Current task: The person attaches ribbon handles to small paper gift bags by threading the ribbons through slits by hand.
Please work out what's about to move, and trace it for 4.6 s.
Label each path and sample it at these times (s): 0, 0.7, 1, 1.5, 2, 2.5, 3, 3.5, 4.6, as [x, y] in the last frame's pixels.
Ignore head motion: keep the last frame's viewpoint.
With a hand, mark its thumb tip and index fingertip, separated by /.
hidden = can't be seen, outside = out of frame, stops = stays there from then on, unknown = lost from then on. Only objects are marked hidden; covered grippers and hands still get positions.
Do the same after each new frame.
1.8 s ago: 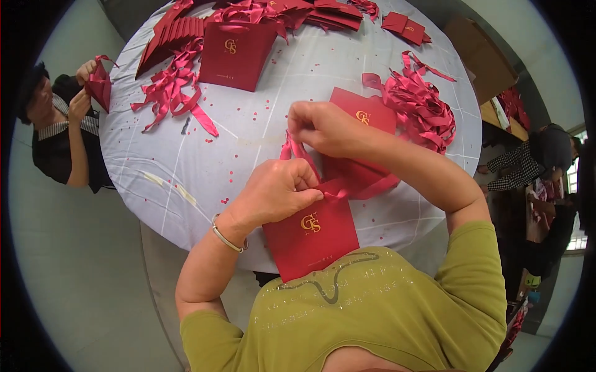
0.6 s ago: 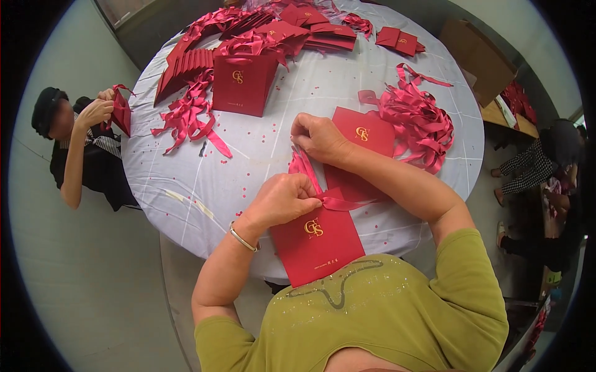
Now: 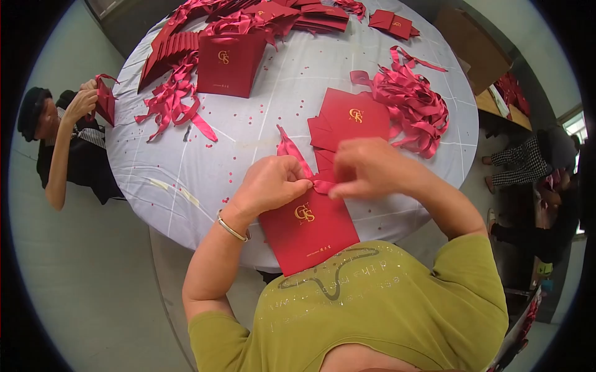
red paper gift bag with gold logo: [307, 226] [310, 224] [312, 223] [313, 223] [315, 219] [313, 220] [313, 220] [314, 222] [320, 220]
pink satin ribbon: [315, 182] [308, 175] [309, 174] [303, 165] [299, 152] [293, 154] [294, 152] [294, 150] [304, 180]
left hand: [307, 185]/[298, 185] [309, 183]/[296, 183] [310, 180]/[298, 180] [293, 185]/[305, 177] [277, 189]/[289, 185] [281, 191]/[288, 190] [281, 192]/[288, 190] [283, 188]/[287, 191] [290, 198]/[292, 181]
right hand: [338, 187]/[345, 174] [394, 176]/[368, 125] [376, 143]/[373, 129] [320, 177]/[316, 167] [330, 173]/[325, 165] [311, 196]/[308, 187] [303, 197]/[303, 192] [300, 192]/[303, 190] [320, 181]/[298, 171]

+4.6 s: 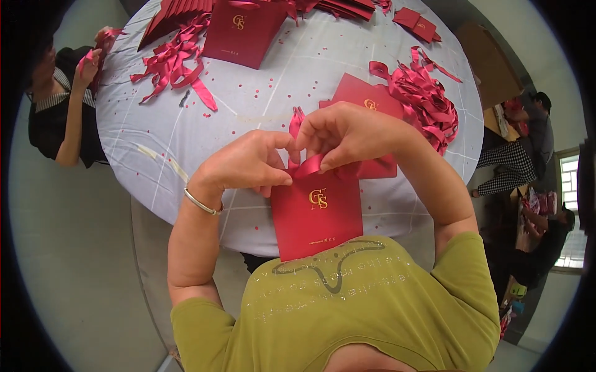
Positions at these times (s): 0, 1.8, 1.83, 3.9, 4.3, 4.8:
red paper gift bag with gold logo: [318, 210] [316, 214] [317, 213] outside [240, 34] [240, 34]
pink satin ribbon: [307, 166] [322, 181] [322, 180] outside outside [233, 9]
left hand: [289, 183]/[292, 165] [280, 186]/[292, 182] [280, 186]/[292, 182] [218, 76]/[220, 81] [242, 88]/[242, 91] [258, 109]/[256, 109]
right hand: [325, 169]/[302, 155] [290, 177]/[282, 173] [290, 178]/[281, 173] outside [270, 12]/[278, 10] [376, 91]/[375, 89]

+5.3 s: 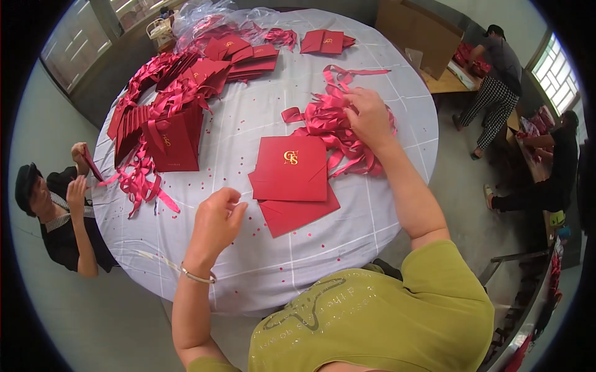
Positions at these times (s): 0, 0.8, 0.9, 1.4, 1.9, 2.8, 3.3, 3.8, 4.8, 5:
red paper gift bag with gold logo: [292, 168] [292, 178] [292, 195] [275, 241] [290, 243] [286, 246] [291, 245] [293, 247] [286, 254] [287, 253]
pink satin ribbon: hidden hidden hidden hidden [295, 117] [265, 192] [295, 212] [296, 219] [296, 212] [289, 213]
left hand: [242, 204]/[237, 198] [292, 171]/[287, 144] [286, 177]/[279, 158] [259, 219]/[250, 212] [277, 214]/[272, 209] [277, 206]/[282, 205] [275, 202]/[279, 200] [279, 208]/[280, 210] [279, 227]/[289, 220] [281, 224]/[290, 219]
right hand: [346, 108]/[347, 99] [333, 131]/[335, 118] [332, 132]/[334, 119] [319, 137]/[324, 133] [299, 125]/[295, 113] [285, 204]/[280, 198] [320, 228]/[313, 224] [265, 195]/[261, 189] [297, 207]/[296, 202] [296, 213]/[293, 208]

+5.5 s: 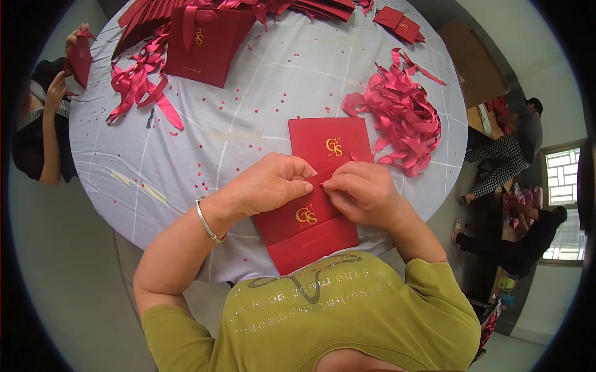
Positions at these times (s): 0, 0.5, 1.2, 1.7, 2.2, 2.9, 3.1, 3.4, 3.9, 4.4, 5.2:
pink satin ribbon: [324, 187] [315, 187] [362, 182] [354, 187] [342, 191] [341, 189] [354, 197] [377, 201] [366, 174] [311, 176] [316, 173]
left hand: [310, 187]/[317, 185] [309, 188]/[315, 184] [303, 183]/[297, 181] [308, 190]/[295, 184] [317, 191]/[303, 187] [313, 184]/[311, 173] [313, 182]/[308, 175] [312, 182]/[308, 176] [305, 179]/[307, 170] [289, 185]/[297, 172] [265, 196]/[273, 195]
right hand: [332, 190]/[333, 186] [322, 187]/[321, 181] [315, 171]/[308, 169] [301, 184]/[298, 183] [297, 124]/[299, 113] [357, 206]/[363, 195] [371, 213]/[371, 202] [412, 265]/[410, 223] [392, 195]/[408, 189] [321, 186]/[321, 177] [335, 171]/[331, 160]

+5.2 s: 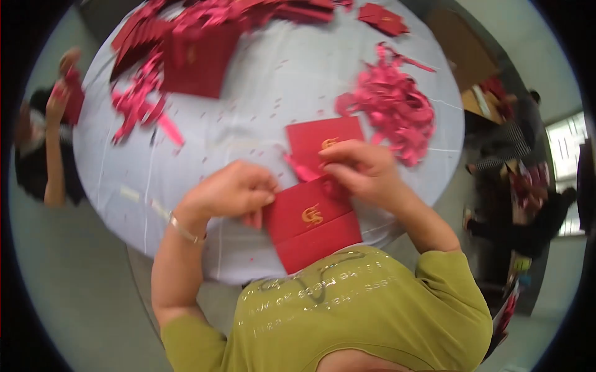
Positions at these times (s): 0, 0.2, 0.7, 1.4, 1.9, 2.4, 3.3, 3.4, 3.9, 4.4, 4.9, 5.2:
pink satin ribbon: [312, 172] [296, 170] [295, 170] [293, 169] [290, 167] [283, 166] [314, 188] [318, 186] [328, 180] [316, 201] [318, 211] [332, 199]
left hand: [268, 200]/[275, 198] [270, 197]/[277, 199] [272, 199]/[278, 202] [272, 198]/[277, 202] [276, 197]/[278, 201] [275, 199]/[278, 203] [281, 210]/[285, 195] [283, 211]/[290, 194] [280, 202]/[278, 197] [281, 203]/[282, 198] [282, 205]/[288, 202] [285, 212]/[286, 211]
right hand: [329, 168]/[324, 158] [316, 182]/[312, 176] [300, 205]/[298, 197] [295, 207]/[293, 202] [291, 201]/[292, 197] [286, 204]/[288, 193] [321, 169]/[316, 158] [336, 175]/[330, 156] [341, 177]/[334, 175] [298, 174]/[292, 176] [283, 200]/[270, 192] [278, 168]/[274, 159]

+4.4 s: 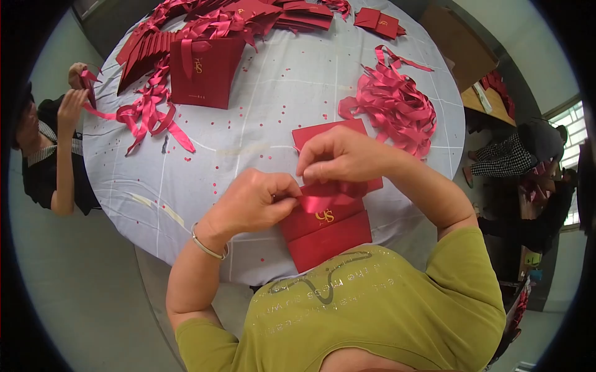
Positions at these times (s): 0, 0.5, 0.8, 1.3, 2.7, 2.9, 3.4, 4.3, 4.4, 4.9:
red paper gift bag with gold logo: [325, 223] [326, 223] [327, 225] [326, 224] [325, 223] [326, 223] [328, 222] [319, 158] [317, 153] [315, 125]
pink satin ribbon: [326, 200] [328, 210] [342, 198] [316, 181] [314, 179] [316, 178] [316, 184] [280, 125] [277, 125] [265, 90]
left hand: [292, 203]/[293, 198] [293, 204]/[299, 201] [296, 211]/[297, 210] [293, 207]/[289, 191] [292, 202]/[293, 186] [295, 203]/[293, 189] [298, 206]/[295, 191] [271, 153]/[268, 148] [265, 146]/[263, 143] [238, 125]/[245, 133]
right hand: [308, 174]/[302, 176] [294, 200]/[281, 192] [288, 169]/[284, 160] [296, 145]/[296, 142] [298, 145]/[299, 142] [292, 142]/[296, 135] [292, 121]/[297, 112] [371, 145]/[364, 149] [354, 160]/[348, 160] [335, 147]/[328, 131]

